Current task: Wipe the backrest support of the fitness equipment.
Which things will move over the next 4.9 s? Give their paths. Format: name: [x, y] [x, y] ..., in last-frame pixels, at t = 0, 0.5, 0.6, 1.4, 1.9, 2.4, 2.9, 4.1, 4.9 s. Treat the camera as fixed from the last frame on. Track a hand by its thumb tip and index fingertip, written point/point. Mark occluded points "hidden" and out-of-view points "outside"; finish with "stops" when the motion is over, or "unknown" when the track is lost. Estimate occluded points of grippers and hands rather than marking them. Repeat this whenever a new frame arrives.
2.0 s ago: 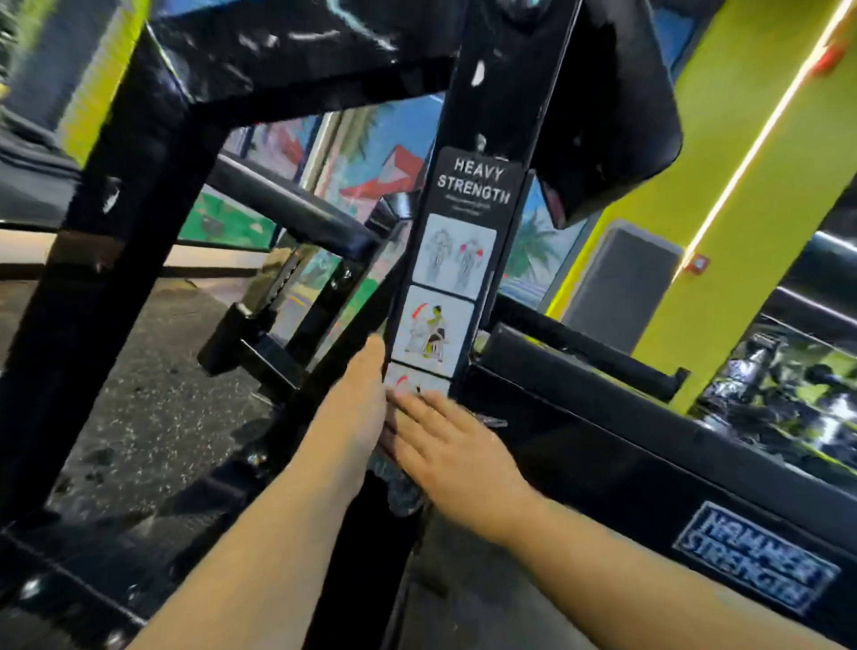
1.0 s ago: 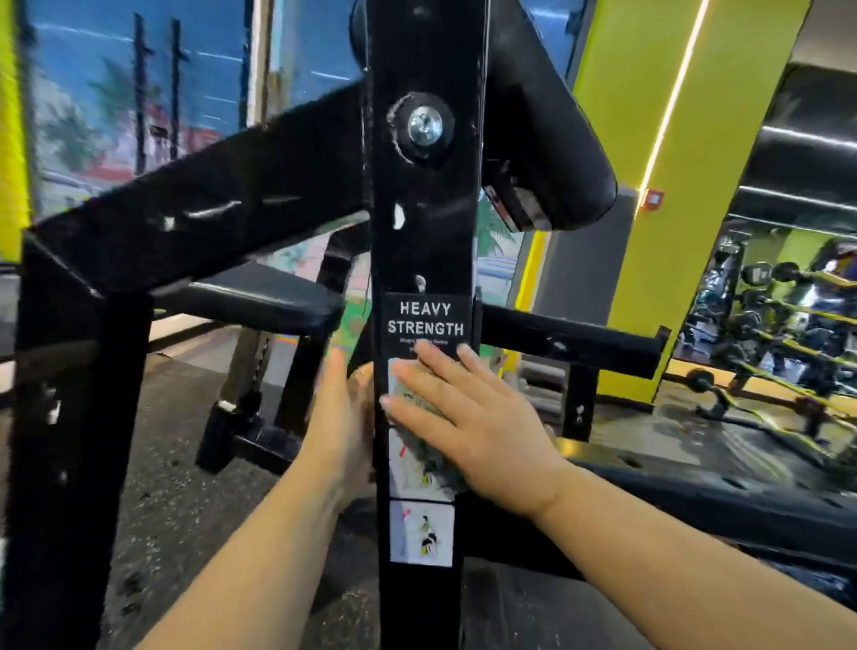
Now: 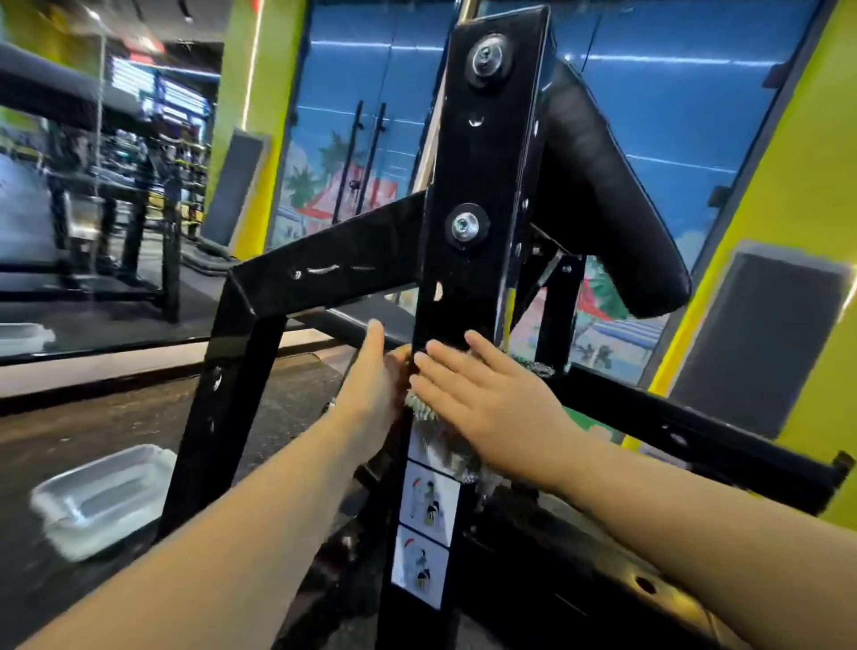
grey-green cleaning cloth: [442, 422] [446, 324] [416, 315] [467, 279] [445, 318] [433, 348] [460, 317] [504, 267] [505, 37]
left hand: [386, 321]/[443, 341] [387, 277]/[455, 306] [389, 274]/[450, 295] [424, 301]/[448, 308] [399, 199]/[408, 205] [401, 201]/[409, 208] [398, 193]/[410, 208] [411, 187]/[414, 216] [401, 202]/[426, 209]
right hand: [454, 393]/[428, 369] [460, 306]/[447, 250] [425, 326]/[422, 271] [455, 285]/[515, 244] [425, 347]/[422, 288] [438, 372]/[429, 295] [498, 327]/[462, 243] [529, 215]/[556, 204] [486, 25]/[503, 35]

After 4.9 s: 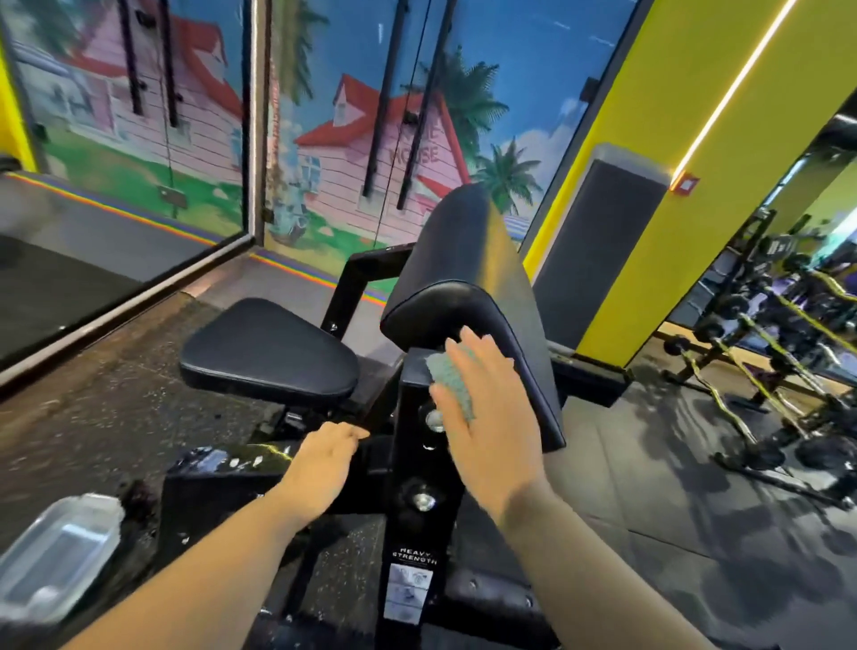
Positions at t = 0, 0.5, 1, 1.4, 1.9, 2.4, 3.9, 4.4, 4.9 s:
grey-green cleaning cloth: [450, 381] [436, 381] [429, 358] [439, 379] [537, 427] [491, 413] [501, 412] [496, 426] [462, 514]
left hand: [351, 437]/[379, 448] [367, 439]/[380, 447] [419, 307]/[441, 320] [419, 293]/[448, 304] [451, 307]/[457, 305] [496, 335]/[482, 356] [482, 344]/[475, 357] [513, 353]/[498, 353] [419, 511]/[467, 465]
right hand: [434, 379]/[441, 336] [432, 390]/[419, 347] [416, 351]/[428, 341] [421, 372]/[419, 353] [560, 390]/[553, 379] [497, 410]/[495, 397] [496, 416]/[518, 382] [484, 424]/[508, 385] [457, 514]/[469, 489]

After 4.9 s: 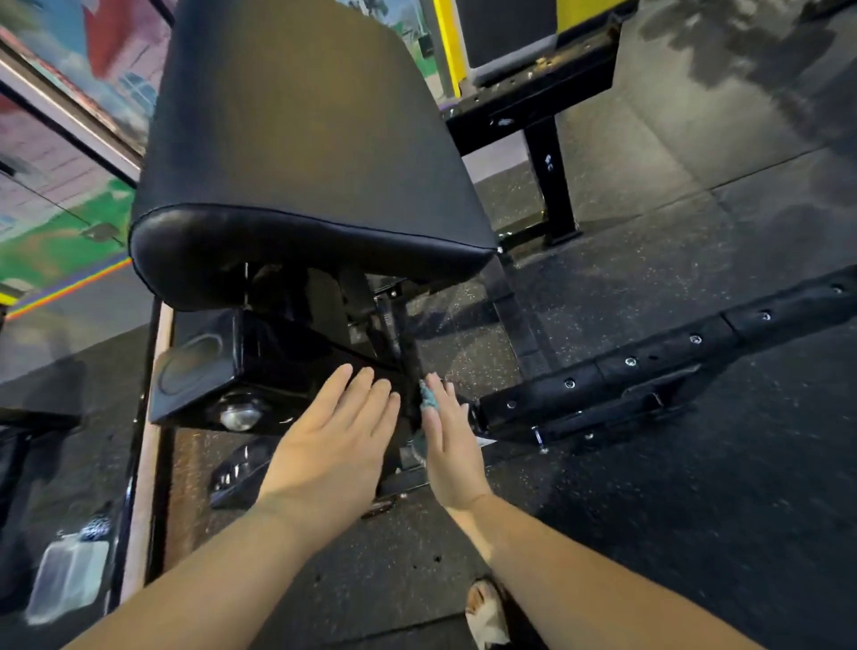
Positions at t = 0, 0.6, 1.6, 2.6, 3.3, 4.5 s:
grey-green cleaning cloth: [427, 397] [429, 381] [270, 359] [240, 319] [210, 407] [260, 433]
left hand: [359, 448]/[381, 372] [396, 451]/[406, 412] [219, 395]/[203, 326] [122, 389]/[179, 340] [130, 378]/[192, 343] [125, 396]/[160, 376]
right hand: [422, 402]/[424, 368] [439, 368]/[433, 354] [277, 343]/[260, 295] [111, 410]/[103, 357] [135, 364]/[152, 317] [283, 414]/[344, 395]

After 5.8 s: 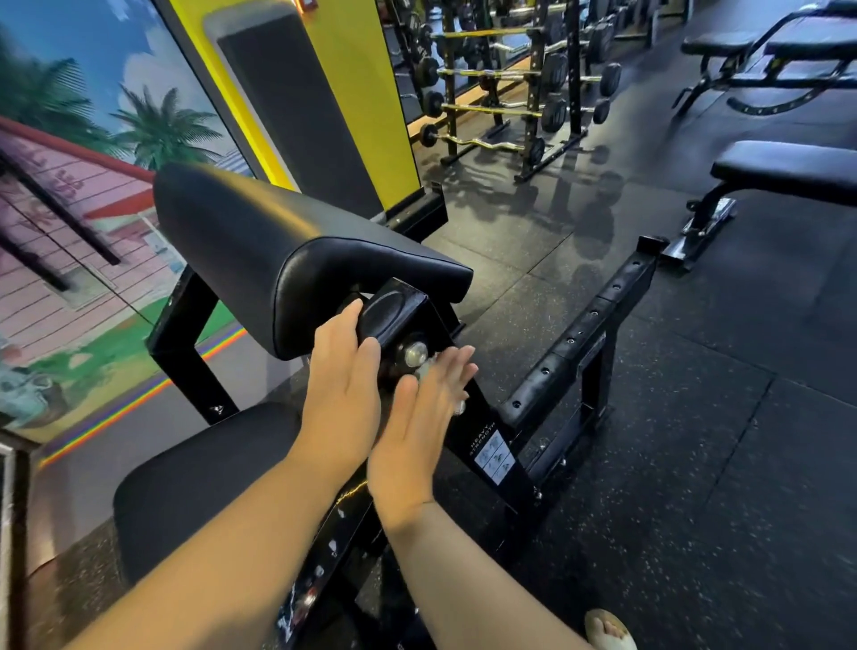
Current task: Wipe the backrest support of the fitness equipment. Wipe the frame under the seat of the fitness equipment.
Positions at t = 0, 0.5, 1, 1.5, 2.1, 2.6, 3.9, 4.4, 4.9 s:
grey-green cleaning cloth: [426, 371] [401, 418] [427, 391] [396, 417] [369, 369] [412, 382] [424, 481] [379, 497] [370, 465]
left hand: [373, 333]/[370, 294] [375, 338]/[377, 291] [373, 341]/[371, 293] [367, 341]/[364, 292] [328, 320]/[359, 297] [351, 383]/[394, 370] [375, 417]/[398, 410] [316, 492]/[336, 463] [295, 518]/[311, 486]
right hand: [412, 379]/[456, 345] [422, 395]/[461, 353] [450, 360]/[489, 340] [418, 384]/[447, 349] [348, 388]/[354, 335] [416, 374]/[446, 336] [447, 445]/[468, 409] [381, 510]/[382, 446] [329, 521]/[327, 445]

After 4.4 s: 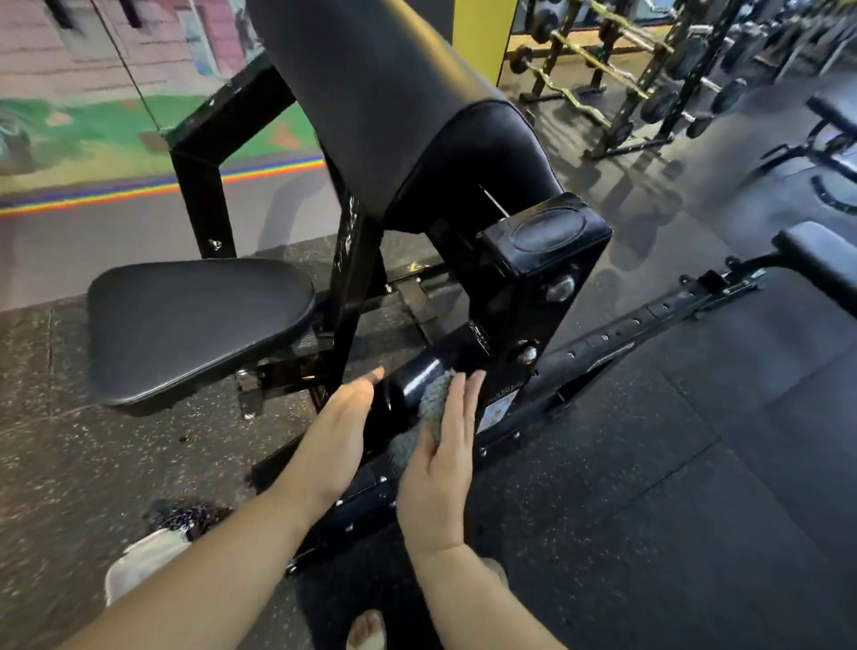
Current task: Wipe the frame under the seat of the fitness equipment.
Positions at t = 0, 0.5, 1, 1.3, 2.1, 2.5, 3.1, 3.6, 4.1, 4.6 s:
grey-green cleaning cloth: [428, 409] [430, 375] [432, 343] [406, 434] [271, 466] [350, 437] [307, 457] [324, 456] [357, 443] [394, 412]
left hand: [363, 378]/[384, 356] [330, 394]/[348, 368] [439, 361]/[420, 323] [464, 369]/[445, 327] [289, 482]/[271, 451] [386, 441]/[368, 395] [345, 460]/[320, 421] [370, 450]/[347, 411] [428, 422]/[403, 377] [457, 378]/[428, 345]
right hand: [418, 421]/[458, 363] [357, 410]/[378, 335] [451, 360]/[430, 289] [455, 352]/[429, 300] [410, 363]/[409, 366] [407, 363]/[410, 365] [410, 360]/[408, 361] [410, 359]/[405, 361] [403, 361]/[400, 350] [461, 371]/[439, 352]

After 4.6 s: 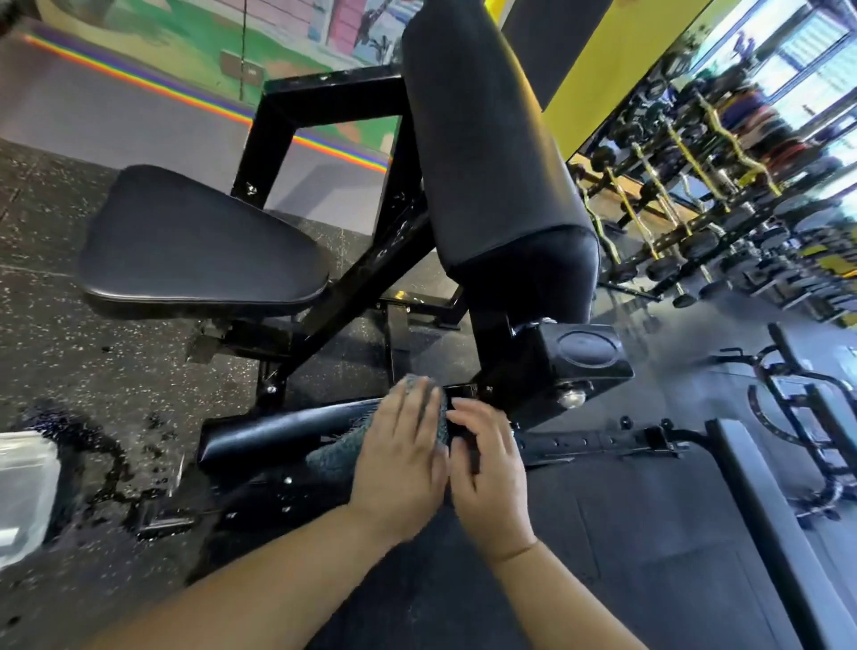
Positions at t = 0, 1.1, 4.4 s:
grey-green cleaning cloth: [375, 436] [221, 440] [186, 465]
left hand: [447, 432]/[430, 390] [256, 444]/[256, 410] [178, 482]/[196, 434]
right hand: [461, 431]/[449, 405] [266, 391]/[264, 383] [277, 477]/[253, 475]

